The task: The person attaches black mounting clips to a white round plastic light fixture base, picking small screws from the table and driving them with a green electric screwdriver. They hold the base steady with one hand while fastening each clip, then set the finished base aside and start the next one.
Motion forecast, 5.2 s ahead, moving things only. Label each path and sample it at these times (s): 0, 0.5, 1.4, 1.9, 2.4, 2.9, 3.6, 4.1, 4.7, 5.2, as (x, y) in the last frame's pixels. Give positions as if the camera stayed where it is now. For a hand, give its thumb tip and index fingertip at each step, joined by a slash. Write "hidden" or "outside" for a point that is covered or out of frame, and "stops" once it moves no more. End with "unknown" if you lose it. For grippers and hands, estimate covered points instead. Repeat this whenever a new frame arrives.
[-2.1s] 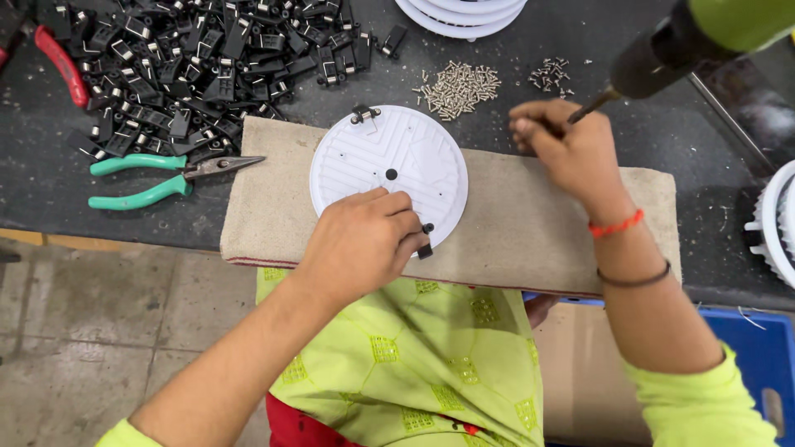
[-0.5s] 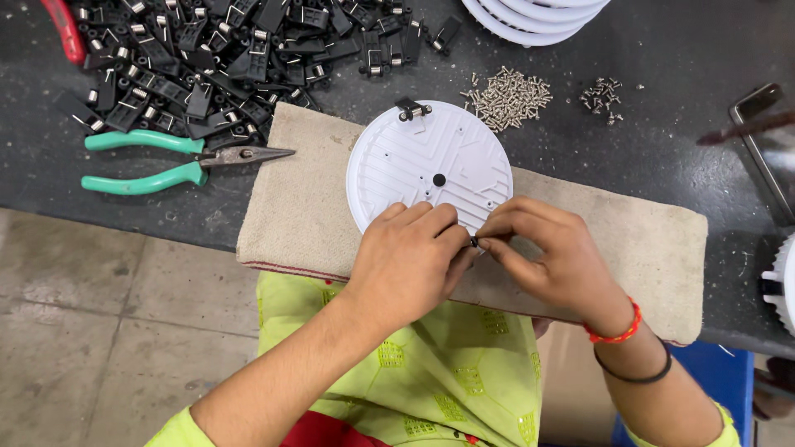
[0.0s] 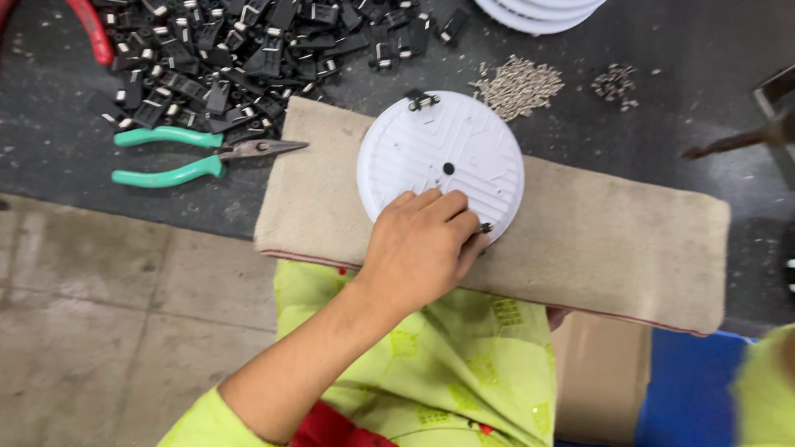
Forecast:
green electric screwdriver: (760, 110) (723, 165) (654, 191) (635, 168) outside outside outside (723, 207) (676, 214) (728, 180)
white round fixture base: (441, 169) (439, 163) (443, 156) (441, 145) (431, 162) (426, 169) (432, 172) (434, 165) (435, 153) (434, 161)
black mounting clip: (483, 230) (486, 218) (488, 209) (481, 187) (468, 218) (469, 232) (474, 235) (480, 221) (477, 198) (475, 220)
small metal screw: (488, 227) (488, 227) (492, 206) (487, 189) hidden hidden (482, 227) (485, 217) (483, 200) (483, 215)
left hand: (482, 240)/(463, 237) (482, 230)/(463, 229) (481, 220)/(468, 219) (470, 204)/(463, 204) (476, 222)/(458, 224) (469, 232)/(455, 230) (477, 241)/(459, 239) (479, 229)/(462, 229) (473, 212)/(459, 213) (480, 227)/(460, 227)

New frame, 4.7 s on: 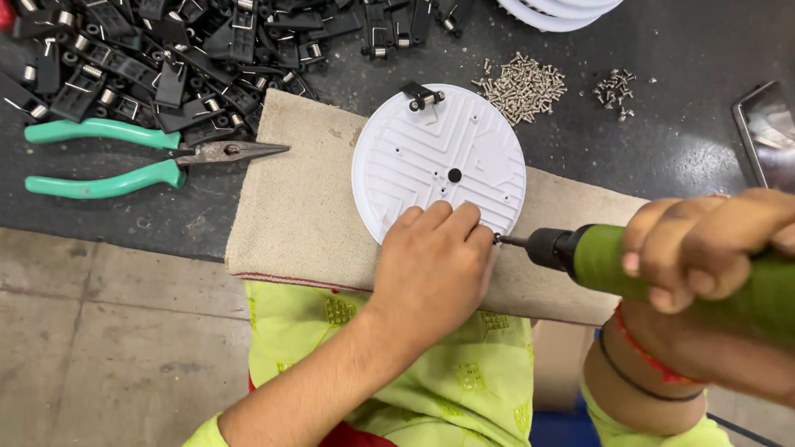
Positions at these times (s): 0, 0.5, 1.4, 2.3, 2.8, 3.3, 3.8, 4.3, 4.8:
green electric screwdriver: (702, 276) (748, 241) outside outside outside outside outside outside outside
white round fixture base: (440, 171) (439, 181) (429, 190) (429, 190) (429, 190) (454, 244) (461, 249) stops
black mounting clip: (496, 238) (494, 262) (484, 342) (419, 313) hidden hidden hidden hidden hidden
black mounting clip: (422, 96) (422, 96) (422, 96) (422, 96) (422, 96) (455, 149) (464, 153) (463, 151) (462, 145)
small metal screw: (499, 237) (500, 256) hidden hidden hidden hidden hidden hidden hidden
left hand: (492, 253)/(476, 253) (498, 270)/(477, 269) (480, 371)/(484, 345) (424, 325)/(420, 293) (386, 46)/outside (449, 179)/(448, 137) (458, 183)/(456, 140) (457, 177)/(452, 135) (453, 170)/(449, 128)
right hand: (786, 343)/(773, 241) outside/(778, 238) (497, 337)/(489, 314) (561, 157)/(566, 138) unknown

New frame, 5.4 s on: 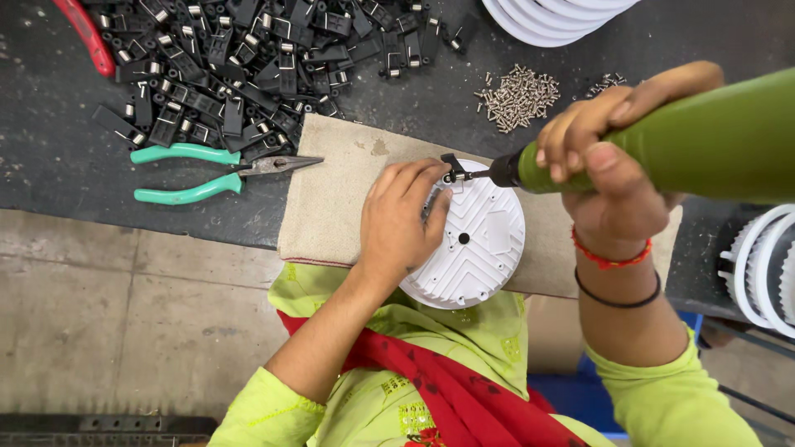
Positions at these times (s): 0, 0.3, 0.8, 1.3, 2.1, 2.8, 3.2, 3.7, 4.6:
green electric screwdriver: (677, 147) (697, 151) (703, 166) (684, 158) (676, 146) (664, 135) (674, 135) (747, 155) (724, 172)
white round fixture base: (458, 236) (458, 237) (459, 237) (463, 236) (465, 236) (465, 235) (464, 235) (459, 236) (317, 117)
black mounting clip: (455, 169) (455, 170) (457, 171) (458, 170) (459, 171) (460, 172) (475, 153) (495, 128) (495, 128)
left hand: (446, 194)/(443, 167) (446, 197)/(444, 170) (447, 200)/(444, 172) (449, 198)/(447, 170) (452, 202)/(447, 171) (451, 204)/(445, 169) (453, 205)/(445, 170) (456, 187)/(443, 150) (207, 155)/(193, 131)
right hand: (608, 143)/(638, 112) outside/(713, 88) outside/(689, 150) outside/(664, 138) outside/(655, 132) outside/(617, 134) outside/(637, 135) outside/(723, 149) (528, 191)/(517, 184)

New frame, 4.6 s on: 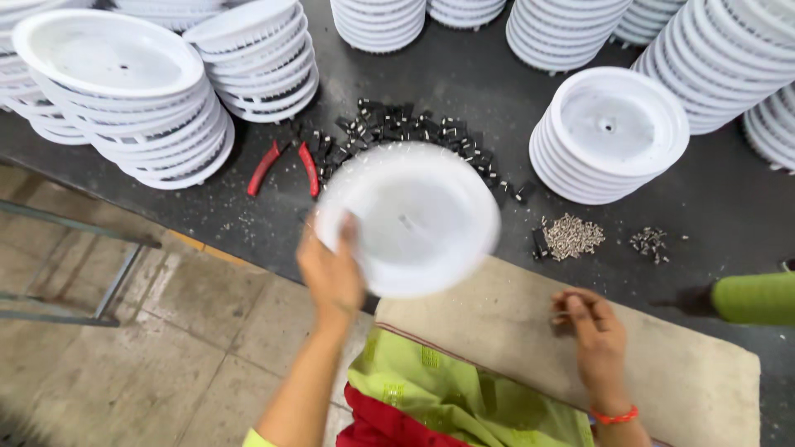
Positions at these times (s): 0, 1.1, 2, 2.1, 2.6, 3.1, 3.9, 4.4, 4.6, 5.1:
green electric screwdriver: (758, 299) (758, 299) outside outside outside outside (724, 358) (725, 351) (711, 362) (713, 360)
white round fixture base: (617, 120) (617, 120) (500, 194) (483, 262) (505, 309) (493, 307) (492, 282) stops
left hand: (346, 219)/(341, 208) (463, 46)/(458, 52) (452, 194)/(463, 184) (428, 247)/(442, 237) (536, 260)/(525, 250) (460, 279)/(468, 270) (474, 242)/(481, 231) (473, 247)/(479, 238) stops
right hand: (571, 300)/(562, 295) (538, 309)/(540, 308) outside outside (692, 311)/(719, 289) (683, 325)/(706, 303) (603, 313)/(630, 302) (625, 333)/(643, 314) (597, 341)/(617, 322) (568, 339)/(590, 314)

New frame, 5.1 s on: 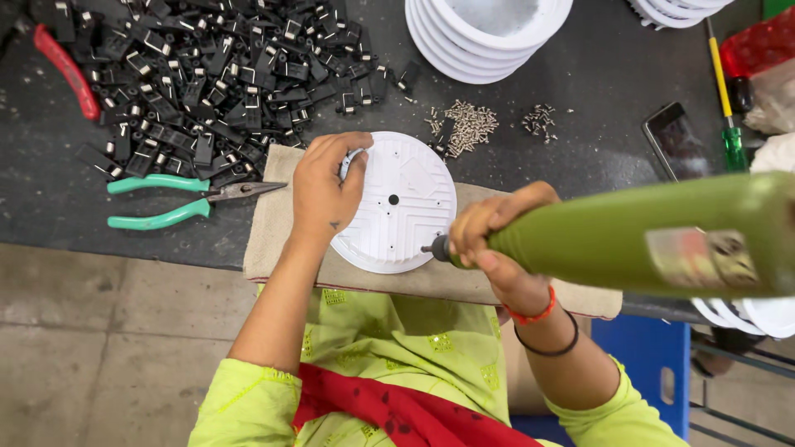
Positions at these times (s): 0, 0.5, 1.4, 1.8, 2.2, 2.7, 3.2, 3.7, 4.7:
green electric screwdriver: (621, 238) (714, 218) (735, 202) (722, 163) stops
white round fixture base: (390, 202) (404, 222) (412, 218) stops
black mounting clip: (443, 137) (443, 137) (438, 129) (434, 115) (403, 240) (413, 261) (427, 285) (428, 285) (447, 241)
left hand: (360, 157)/(365, 143) (387, 153)/(397, 140) (462, 138)/(444, 107) (449, 125)/(451, 89) (400, 247)/(387, 246) (398, 259)/(400, 247) (403, 285)/(411, 285) (408, 284)/(413, 281) (407, 258)/(406, 246)
right hand: (483, 253)/(503, 217) (710, 303)/(713, 212) (765, 282)/(669, 198) (610, 236)/(590, 204) (416, 270)/(405, 259) (419, 277)/(408, 280) (443, 297)/(435, 295) (444, 296)/(437, 292) (459, 249)/(448, 250)

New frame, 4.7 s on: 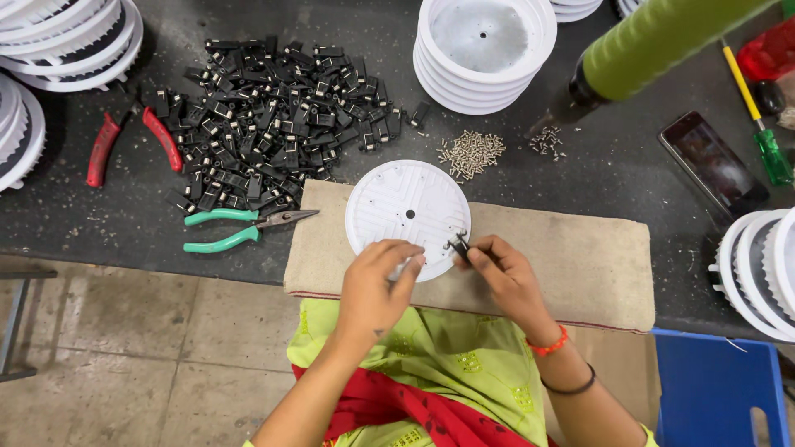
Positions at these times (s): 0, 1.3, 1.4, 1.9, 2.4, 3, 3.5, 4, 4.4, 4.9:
green electric screwdriver: (658, 37) (658, 37) (658, 37) (658, 37) (658, 37) (669, 160) (652, 150) (645, 204) (629, 219) (609, 234)
white round fixture base: (407, 219) (411, 217) (410, 213) (407, 205) (410, 206) (405, 218) (399, 212) (397, 207) (396, 205) (389, 192)
black mounting clip: (461, 248) (449, 265) (448, 264) (446, 262) (446, 267) (442, 264) (441, 259) (443, 252) (445, 248) (444, 240)
left hand: (418, 260)/(418, 250) (444, 261)/(420, 238) (436, 255)/(421, 236) (426, 245)/(422, 234) (429, 254)/(425, 236) (439, 267)/(431, 266) (439, 263)/(428, 262) (443, 259)/(429, 258) (444, 257)/(430, 256) (442, 251)/(429, 251)
right hand: (471, 255)/(463, 256) (440, 278)/(459, 275) (439, 276)/(457, 276) (436, 271)/(456, 273) (439, 275)/(459, 276) (732, 299)/(681, 243) (716, 195)/(634, 128) (559, 198)/(582, 176) (541, 215)/(565, 190) (510, 219)/(539, 191)

